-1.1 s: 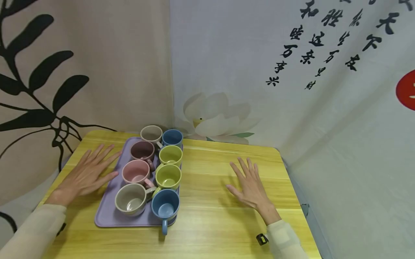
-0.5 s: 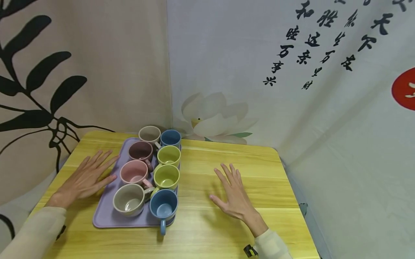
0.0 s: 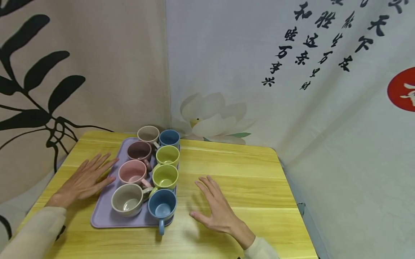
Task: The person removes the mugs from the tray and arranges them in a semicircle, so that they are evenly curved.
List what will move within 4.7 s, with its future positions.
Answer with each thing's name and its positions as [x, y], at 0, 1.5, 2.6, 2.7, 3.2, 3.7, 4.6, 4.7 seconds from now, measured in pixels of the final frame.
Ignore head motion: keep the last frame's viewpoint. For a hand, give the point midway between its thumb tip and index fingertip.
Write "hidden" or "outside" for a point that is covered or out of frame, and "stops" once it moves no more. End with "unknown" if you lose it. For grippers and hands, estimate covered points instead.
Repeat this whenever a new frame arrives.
blue mug: [162, 206] [162, 206] [161, 207] [161, 207] [161, 207] [162, 207] [180, 200] [185, 198]
right hand: [190, 196] [166, 216] [168, 215] [168, 216] [171, 220] [173, 221] [190, 215] [193, 213]

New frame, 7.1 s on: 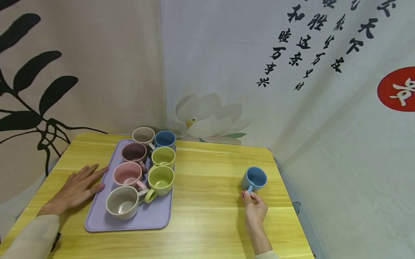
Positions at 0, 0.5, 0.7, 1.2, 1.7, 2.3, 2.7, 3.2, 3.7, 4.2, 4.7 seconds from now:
blue mug: [254, 179] [269, 185] [273, 187] [280, 189] stops
right hand: [241, 192] [252, 193] [256, 193] [262, 194] [263, 193] [265, 193] [270, 196] [252, 186] [207, 186] [179, 195] [158, 205]

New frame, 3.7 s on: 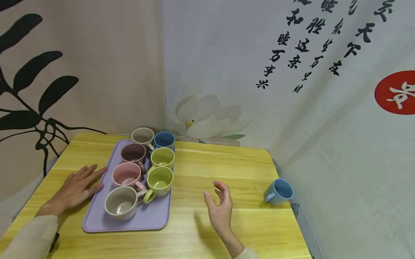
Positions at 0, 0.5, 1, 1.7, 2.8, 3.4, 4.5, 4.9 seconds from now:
yellow-green mug: [160, 181] [160, 181] [160, 181] [159, 181] [161, 181] [161, 183] [164, 185] [174, 181]
right hand: [206, 187] [178, 195] [157, 206] [142, 207] [150, 205] [154, 205] [162, 208] [170, 203]

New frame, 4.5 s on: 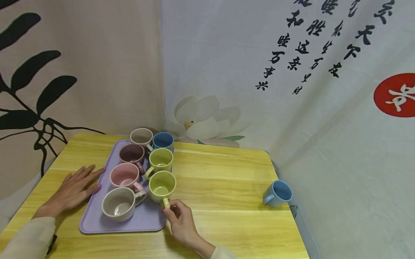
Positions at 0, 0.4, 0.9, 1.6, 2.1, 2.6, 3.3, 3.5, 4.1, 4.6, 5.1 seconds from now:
yellow-green mug: [162, 186] [172, 182] [191, 173] [218, 166] [231, 164] [238, 165] [254, 167] [258, 168] [266, 171] [270, 173] [271, 173]
right hand: [160, 210] [168, 205] [185, 195] [208, 184] [221, 180] [226, 179] [240, 176] [243, 177] [250, 178] stops

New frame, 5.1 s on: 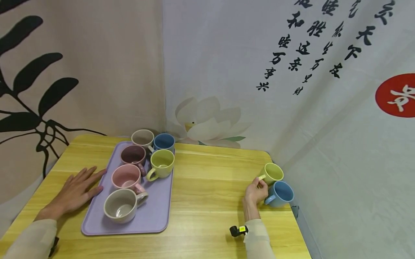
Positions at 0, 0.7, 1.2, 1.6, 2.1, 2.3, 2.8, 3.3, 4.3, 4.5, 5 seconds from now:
right hand: [254, 178] [254, 178] [254, 177] [248, 176] [214, 174] [201, 175] [176, 181] [151, 196] [141, 200] [142, 201] [140, 205]

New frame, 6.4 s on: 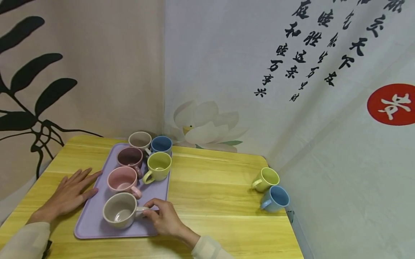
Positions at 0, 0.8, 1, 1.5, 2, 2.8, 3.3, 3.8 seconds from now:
grey-white mug: [121, 210] [142, 206] [152, 203] [180, 189] [200, 177] [224, 165] [235, 163] [243, 161]
right hand: [139, 212] [159, 210] [168, 208] [190, 200] [205, 191] [221, 179] [230, 174] [234, 170]

